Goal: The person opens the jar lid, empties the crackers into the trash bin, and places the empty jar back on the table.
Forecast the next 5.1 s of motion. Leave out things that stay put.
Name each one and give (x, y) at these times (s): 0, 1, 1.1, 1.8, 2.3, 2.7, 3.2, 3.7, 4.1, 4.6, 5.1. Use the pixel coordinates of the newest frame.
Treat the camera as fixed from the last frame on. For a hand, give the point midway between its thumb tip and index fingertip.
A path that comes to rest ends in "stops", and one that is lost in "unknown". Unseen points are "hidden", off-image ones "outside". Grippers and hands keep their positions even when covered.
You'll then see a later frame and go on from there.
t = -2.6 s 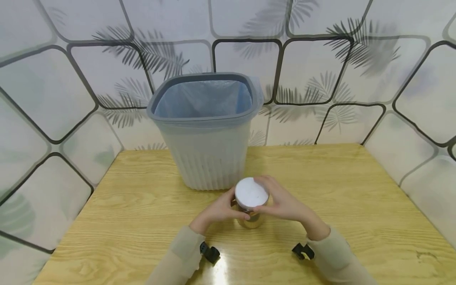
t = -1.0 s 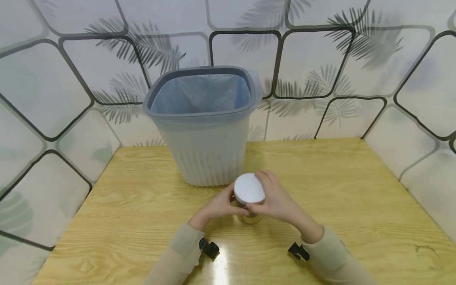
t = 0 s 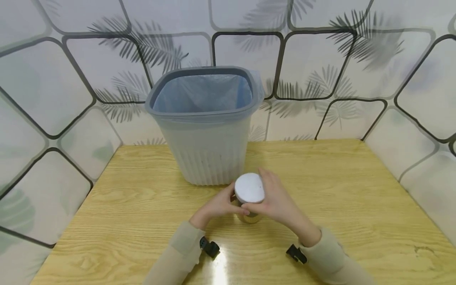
white round jar lid: (251, 188) (249, 188) (250, 188) (250, 187) (253, 183) (262, 181) (275, 179) (282, 177) (283, 177) (284, 177) (286, 180)
clear jar of crackers: (250, 210) (248, 209) (248, 208) (247, 208) (248, 205) (249, 200) stops
right hand: (249, 187) (249, 187) (249, 187) (249, 186) (253, 182) (262, 180) (275, 179) (282, 177) (283, 176) (284, 176) (287, 179)

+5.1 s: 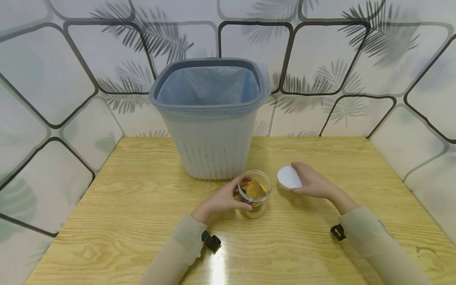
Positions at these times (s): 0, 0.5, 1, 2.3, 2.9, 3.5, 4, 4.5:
right hand: (291, 176) (293, 180) (292, 181) (293, 183) (291, 176) (291, 168) (293, 161) (292, 151)

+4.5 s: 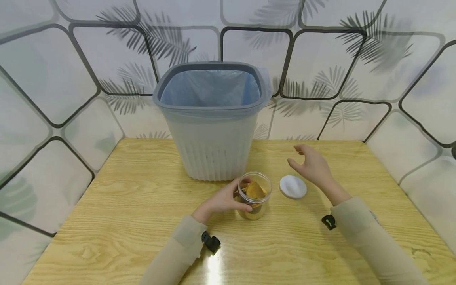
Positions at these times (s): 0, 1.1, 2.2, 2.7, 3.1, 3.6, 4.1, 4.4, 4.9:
right hand: (291, 153) (287, 141) (287, 116) (286, 101) (277, 91) (269, 86) (260, 90) (259, 86) (262, 83)

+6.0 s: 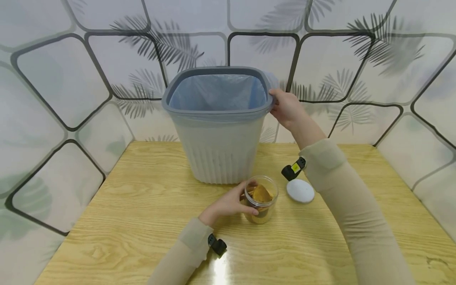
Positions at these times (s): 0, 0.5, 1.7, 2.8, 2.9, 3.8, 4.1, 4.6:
clear jar of crackers: (260, 200) hidden (258, 201) (235, 191) (231, 190) (214, 181) (207, 176) (187, 164)

